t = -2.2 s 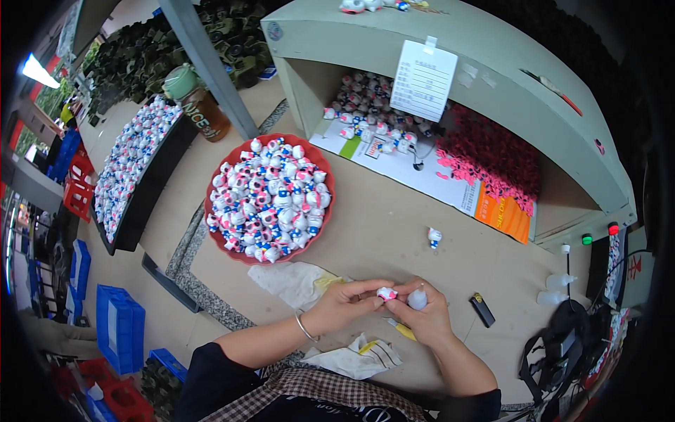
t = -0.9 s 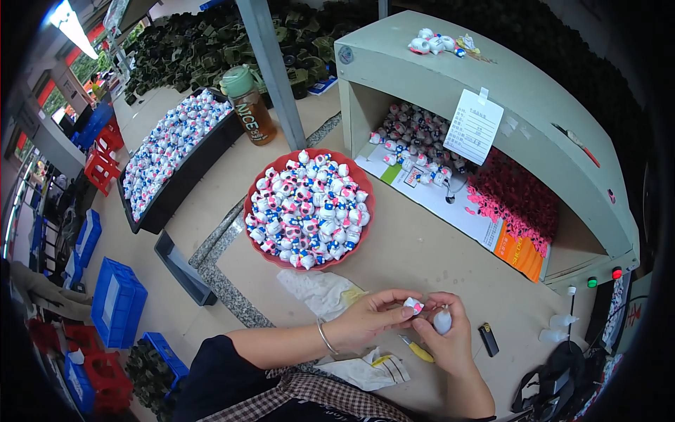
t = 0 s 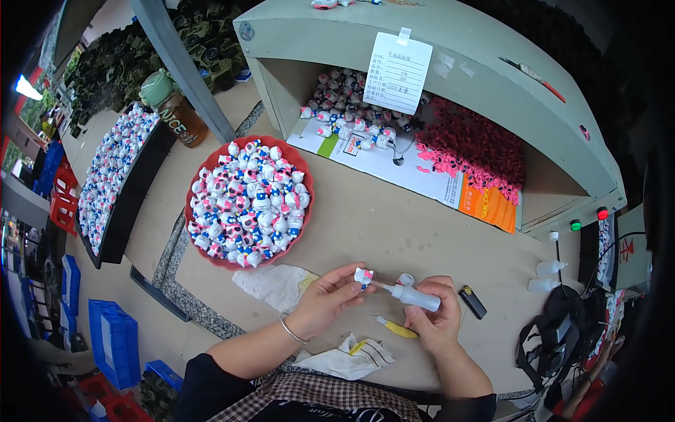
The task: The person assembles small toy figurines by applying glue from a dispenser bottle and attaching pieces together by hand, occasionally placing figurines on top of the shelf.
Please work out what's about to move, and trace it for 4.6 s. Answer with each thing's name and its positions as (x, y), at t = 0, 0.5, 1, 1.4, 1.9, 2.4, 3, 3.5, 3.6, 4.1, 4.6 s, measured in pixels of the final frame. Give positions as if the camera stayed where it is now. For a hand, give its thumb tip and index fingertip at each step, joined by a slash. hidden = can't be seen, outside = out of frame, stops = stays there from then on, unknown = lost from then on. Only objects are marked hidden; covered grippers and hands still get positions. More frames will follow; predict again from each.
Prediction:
translucent glue bottle: (416, 298) (412, 300) (414, 298) (416, 300) (417, 300) (410, 301) (438, 285) (422, 179) (423, 177) (438, 267) (404, 288)
tiny pink toy sunglasses: hidden hidden hidden hidden hidden hidden hidden hidden hidden (408, 259) (375, 287)
left hand: (356, 286)/(363, 266) (355, 286)/(362, 267) (355, 287)/(363, 268) (355, 287)/(361, 267) (360, 289)/(364, 268) (361, 292)/(365, 270) (360, 292)/(364, 270) (359, 293)/(365, 271) (358, 291)/(363, 269) (360, 291)/(363, 268) (363, 298)/(368, 273)
right hand: (414, 301)/(419, 290) (405, 306)/(417, 293) (406, 303)/(419, 290) (413, 302)/(421, 294) (412, 303)/(420, 294) (401, 305)/(414, 293) (432, 290)/(440, 280) (427, 188)/(428, 172) (423, 192)/(423, 174) (414, 262)/(413, 252) (375, 292)/(384, 288)

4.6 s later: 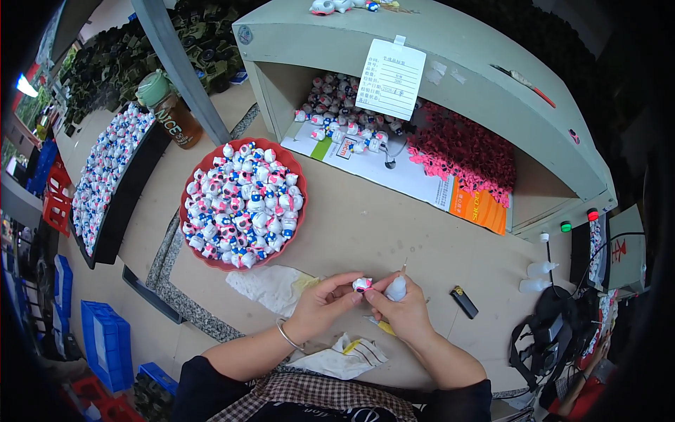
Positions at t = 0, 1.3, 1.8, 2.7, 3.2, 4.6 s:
translucent glue bottle: (397, 288) (438, 274) (382, 277) (377, 272) (375, 272) (419, 266)
white cat figurine: (362, 285) (271, 230) hidden hidden hidden hidden
left hand: (357, 298)/(361, 274) (275, 248)/(276, 228) (249, 179)/(242, 140) (348, 5)/outside (368, 7)/(360, 8) (364, 272)/(378, 256)
right hand: (368, 293)/(376, 289) (410, 274)/(411, 261) (377, 284)/(382, 269) (373, 278)/(379, 265) (371, 280)/(377, 264) (405, 271)/(407, 254)

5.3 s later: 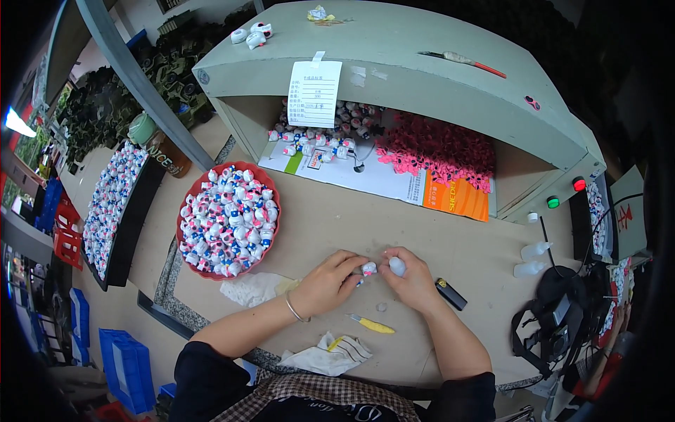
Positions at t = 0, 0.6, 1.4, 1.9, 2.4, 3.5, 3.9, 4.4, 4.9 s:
translucent glue bottle: (397, 266) (385, 271) (373, 291) (381, 271) (378, 270) (377, 269) (388, 273) (394, 269) (387, 267)
white figurine head: (369, 269) (371, 277) (354, 291) hidden hidden hidden hidden hidden hidden
small blue figurine body: (360, 283) (351, 281) (339, 300) hidden hidden hidden (324, 277) (278, 256) (253, 142)
white cat figurine: hidden hidden hidden hidden hidden (210, 34) (345, 260) (376, 266) (371, 265)
left hand: (358, 279)/(365, 261) (353, 286)/(356, 272) (342, 277)/(360, 274) (221, 110)/(230, 102) (235, 13)/(230, 17) (207, 8)/(217, 31) (338, 249)/(355, 253) (279, 233)/(300, 232) (210, 66)/(217, 47)
right hand: (383, 269)/(386, 255) (373, 276)/(374, 263) (355, 289)/(355, 273) (365, 272)/(368, 262) (361, 273)/(363, 264) (361, 273)/(363, 265) (366, 271)/(368, 254) (371, 273)/(374, 262) (368, 270)/(371, 260)

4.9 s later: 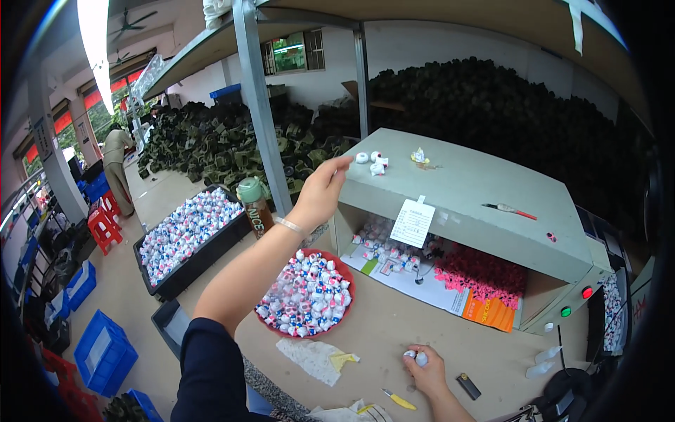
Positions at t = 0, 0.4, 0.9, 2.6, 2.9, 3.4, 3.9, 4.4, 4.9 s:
translucent glue bottle: (422, 359) (419, 357) (408, 374) (424, 370) stops
small blue figurine body: (359, 243) (368, 166) stops
white cat figurine: (409, 356) (408, 355) (393, 369) (385, 357) stops
left hand: (342, 173)/(348, 159) (363, 134)/(359, 122) (373, 368)/(380, 355) (379, 362)/(388, 350) (378, 362)/(388, 350) (379, 362)/(388, 351) (378, 361)/(386, 349) (379, 362)/(387, 350) (380, 367)/(388, 352)
right hand: (405, 359)/(410, 352) (404, 358)/(409, 351) (390, 375)/(397, 364) (423, 372)/(430, 365) (421, 373)/(428, 365) stops

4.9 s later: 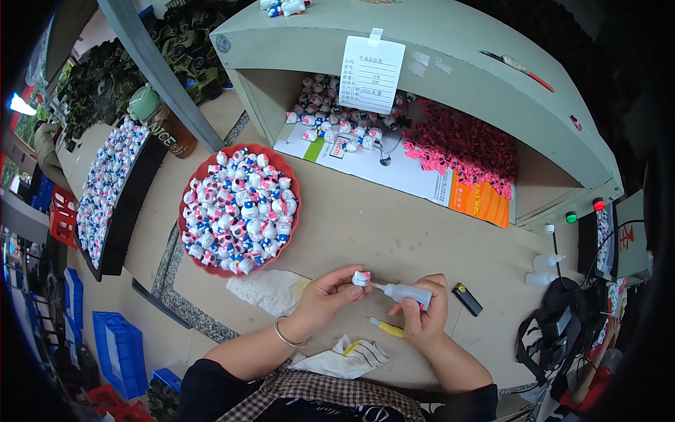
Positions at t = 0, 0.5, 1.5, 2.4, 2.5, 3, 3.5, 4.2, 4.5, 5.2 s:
translucent glue bottle: (408, 294) (411, 298) (419, 164) (414, 202) (418, 202) (425, 277) (393, 286) (391, 290) (387, 287) (404, 259)
white cat figurine: (362, 279) (358, 277) (361, 278) (360, 274) (360, 274) (362, 275) (365, 285) (365, 286) (363, 284) (253, 13)
tiny pink toy sunglasses: hidden hidden hidden hidden hidden (391, 274) (370, 288) (370, 289) (368, 285) hidden
left hand: (356, 291)/(362, 267) (355, 290)/(359, 266) (356, 289)/(361, 267) (355, 284)/(361, 263) (353, 284)/(360, 263) (357, 288)/(362, 264) (360, 298)/(366, 274) (358, 295)/(367, 278) (356, 292)/(364, 275) (257, 18)/(244, 4)
right hand: (404, 298)/(414, 287) (404, 300)/(414, 290) (426, 174)/(431, 162) (427, 203)/(425, 197) (427, 206)/(427, 196) (399, 280)/(401, 275) (371, 292)/(376, 287) (368, 293)/(380, 288) (366, 290)/(376, 284) (388, 265)/(393, 251)

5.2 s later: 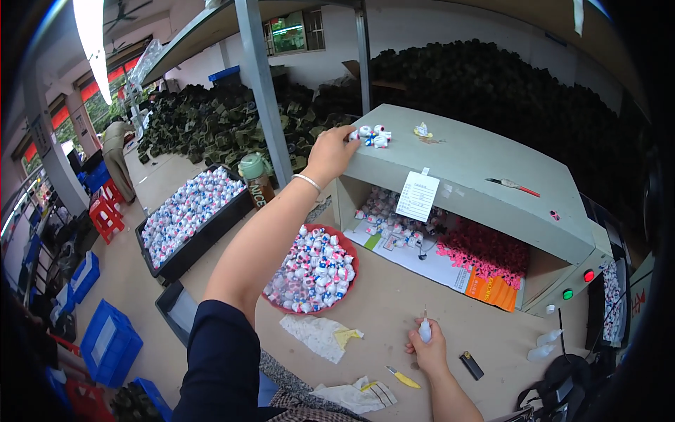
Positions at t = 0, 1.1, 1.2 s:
translucent glue bottle: (425, 330) (445, 312) (446, 311)
left hand: (356, 140)/(348, 126) (272, 259)/(279, 263) (273, 258)/(280, 263)
right hand: (411, 332)/(417, 324) (434, 311)/(440, 301) (435, 310)/(441, 300)

